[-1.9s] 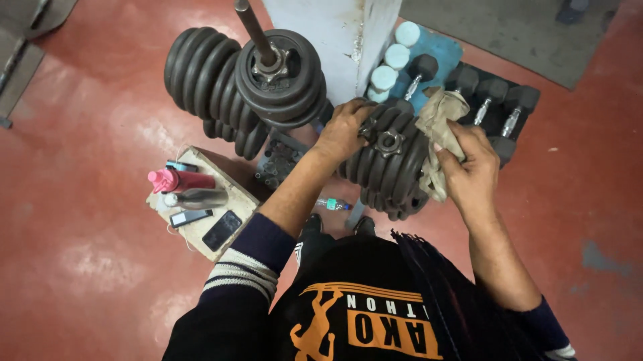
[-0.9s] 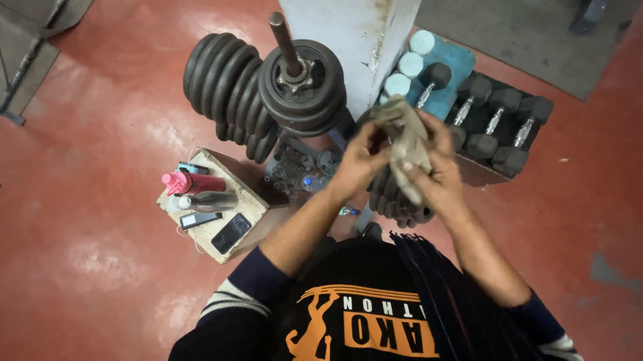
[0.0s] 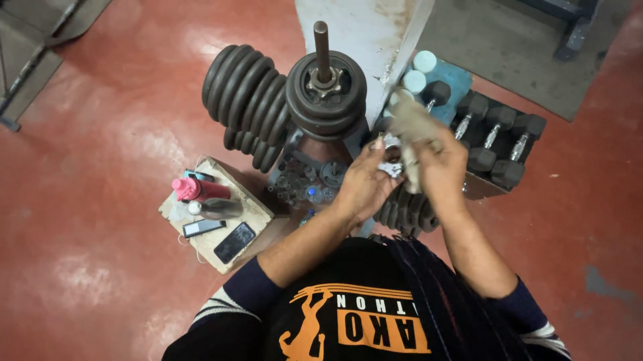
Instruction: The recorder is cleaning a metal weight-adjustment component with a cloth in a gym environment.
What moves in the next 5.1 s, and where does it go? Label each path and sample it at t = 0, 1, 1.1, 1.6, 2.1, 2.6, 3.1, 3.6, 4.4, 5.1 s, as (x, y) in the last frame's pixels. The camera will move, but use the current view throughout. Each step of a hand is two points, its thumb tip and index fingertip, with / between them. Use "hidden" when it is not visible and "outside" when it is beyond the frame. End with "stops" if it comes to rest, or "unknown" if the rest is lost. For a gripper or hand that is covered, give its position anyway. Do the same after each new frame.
beige cleaning cloth: (414, 130) (381, 121) (408, 108) (370, 131) (372, 149) (387, 147) (364, 155) (379, 123) (385, 151) (393, 159)
metal star-shaped spinlock collar: (391, 157) (374, 160) (380, 157) hidden hidden hidden hidden (389, 162) (358, 153) (373, 155)
left hand: (377, 142)/(395, 137) (348, 139)/(379, 125) (364, 133)/(379, 132) (374, 145)/(377, 132) (357, 129)/(383, 124) (369, 138)/(380, 121) (321, 113)/(382, 111) (367, 136)/(394, 136) (335, 121)/(386, 124) (349, 127)/(385, 128)
right hand: (418, 142)/(415, 117) (393, 148)/(388, 122) (411, 123)/(414, 103) (371, 167)/(380, 129) (393, 184)/(379, 152) (395, 168)/(396, 146) (377, 182)/(364, 159) (400, 153)/(385, 128) (406, 175)/(395, 137) (399, 180)/(380, 155)

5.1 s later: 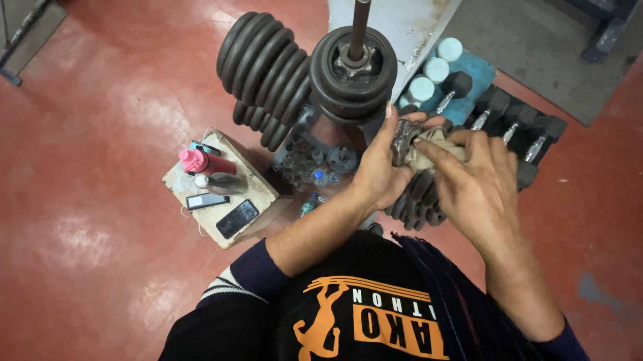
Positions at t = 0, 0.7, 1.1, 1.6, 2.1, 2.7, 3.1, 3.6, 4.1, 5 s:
beige cleaning cloth: (434, 148) (456, 144) (417, 148) (415, 138) (449, 113) (440, 139) (452, 122) (453, 135) (513, 132) (495, 161)
metal star-shaped spinlock collar: (408, 142) (400, 132) (394, 133) (405, 146) (415, 159) (401, 116) (419, 30) (426, 48) (411, 50) (384, 55)
left hand: (386, 110)/(424, 115) (369, 100)/(410, 107) (369, 99)/(414, 108) (374, 108)/(428, 120) (385, 121)/(436, 144) (413, 135)/(401, 97) (426, 47)/outside (421, 69)/outside (430, 72)/(403, 13) (454, 176)/(466, 133)
right hand: (437, 171)/(422, 142) (452, 160)/(458, 140) (422, 178)/(408, 162) (428, 161)/(417, 141) (455, 149)/(449, 127) (440, 126)/(444, 111) (460, 109)/(461, 97) (462, 123)/(464, 111) (523, 120)/(523, 111) (500, 149)/(502, 142)

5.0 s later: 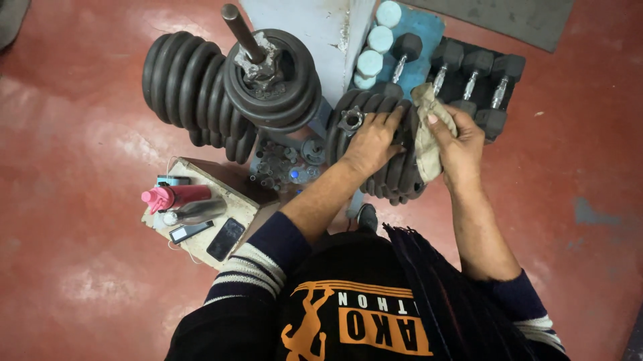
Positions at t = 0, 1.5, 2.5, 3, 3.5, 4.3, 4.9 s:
beige cleaning cloth: (430, 130) (372, 117) (393, 99) (357, 139) (369, 136) (342, 151) (356, 146)
metal star-shaped spinlock collar: hidden hidden (379, 136) (371, 138) (363, 140) (352, 141) (345, 141)
left hand: (400, 152)/(400, 105) (325, 94)/(380, 99) (324, 107)/(390, 105) (305, 109)/(369, 107) (338, 101)/(371, 113) (308, 104)/(351, 112) (310, 112)/(350, 116)
right hand: (430, 117)/(433, 108) (386, 141)/(374, 120) (401, 126)/(394, 99) (377, 162)/(366, 151) (373, 150)/(372, 130) (352, 163)/(335, 143) (358, 160)/(346, 143)

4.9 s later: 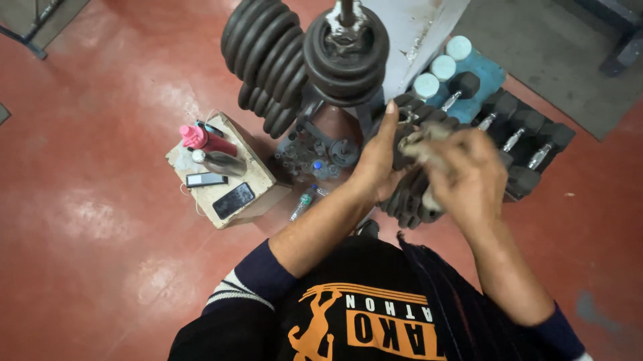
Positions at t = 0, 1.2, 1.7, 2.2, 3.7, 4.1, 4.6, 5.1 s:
beige cleaning cloth: (430, 148) (386, 175) (402, 127) (417, 147) (424, 141) (420, 143) (399, 126) (369, 103)
metal star-shaped spinlock collar: (407, 145) (380, 152) (387, 162) (397, 155) (392, 144) (387, 143) (401, 122) (416, 99)
left hand: (389, 107)/(421, 123) (363, 115)/(388, 139) (374, 121)/(399, 132) (393, 116)/(406, 140) (402, 142)/(399, 116) (384, 122)/(417, 119) (379, 112)/(407, 115) (373, 87)/(369, 79)
right hand: (426, 163)/(423, 143) (375, 170)/(379, 153) (398, 156)/(404, 137) (422, 139)/(424, 130) (437, 136)/(443, 123) (435, 137)/(441, 123) (380, 157)/(404, 119) (398, 110)/(415, 77)

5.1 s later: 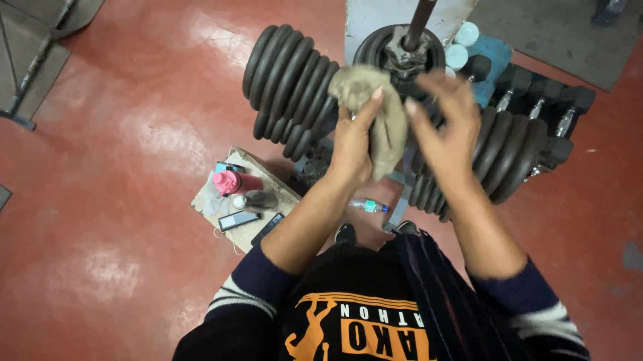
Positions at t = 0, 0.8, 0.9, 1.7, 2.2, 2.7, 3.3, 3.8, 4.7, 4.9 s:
beige cleaning cloth: (374, 110) (387, 87) (386, 77) (389, 69) (389, 68) (380, 92) (401, 96) (426, 107) (480, 23) (488, 1)
metal star-shaped spinlock collar: (422, 100) (430, 13) (437, 5) (452, 26) (455, 9) (415, 57) (418, 46) stops
metal star-shaped spinlock collar: hidden hidden hidden (369, 89) (368, 89) (362, 99) (384, 113) (402, 124) (432, 71) (433, 52)
left hand: (376, 95)/(369, 86) (384, 71)/(372, 64) (393, 61)/(380, 54) (409, 69)/(386, 54) (407, 69)/(382, 57) (395, 88)/(371, 74) (389, 94)/(390, 85) (384, 93)/(421, 91) (449, 97)/(419, 45) (451, 82)/(425, 23)
right hand: (405, 113)/(417, 78) (408, 31)/outside (414, 20)/outside (466, 25)/outside (434, 29)/outside (401, 76)/(433, 39) (402, 118)/(408, 90) (438, 112)/(445, 91) (496, 30)/(480, 17) (504, 8)/outside

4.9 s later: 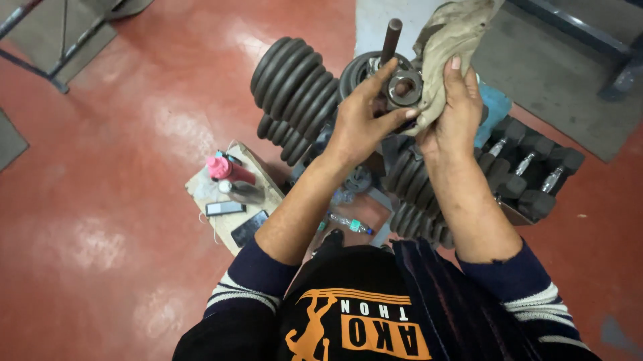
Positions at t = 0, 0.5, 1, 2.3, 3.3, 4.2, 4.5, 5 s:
beige cleaning cloth: (447, 52) (440, 26) (431, 41) (422, 133) (444, 112) (487, 124) (468, 119) (491, 123)
metal star-shaped spinlock collar: (404, 87) (393, 28) (381, 46) (396, 33) stops
metal star-shaped spinlock collar: hidden hidden hidden hidden (427, 140) (440, 150) (443, 151) (445, 144)
left hand: (412, 114)/(395, 60) (406, 56)/(388, 7) (394, 71)/(375, 34) (414, 160)/(413, 137) (420, 116)/(442, 122) (420, 110)/(456, 132) (424, 112)/(456, 135) (440, 121)/(462, 128)
right hand: (458, 60)/(445, 47) (460, 15)/(456, 0) (438, 42)/(432, 39) (421, 142)/(428, 125) (444, 126)/(450, 113) (492, 144)/(498, 118) (469, 148)/(471, 114) (494, 137)/(502, 123)

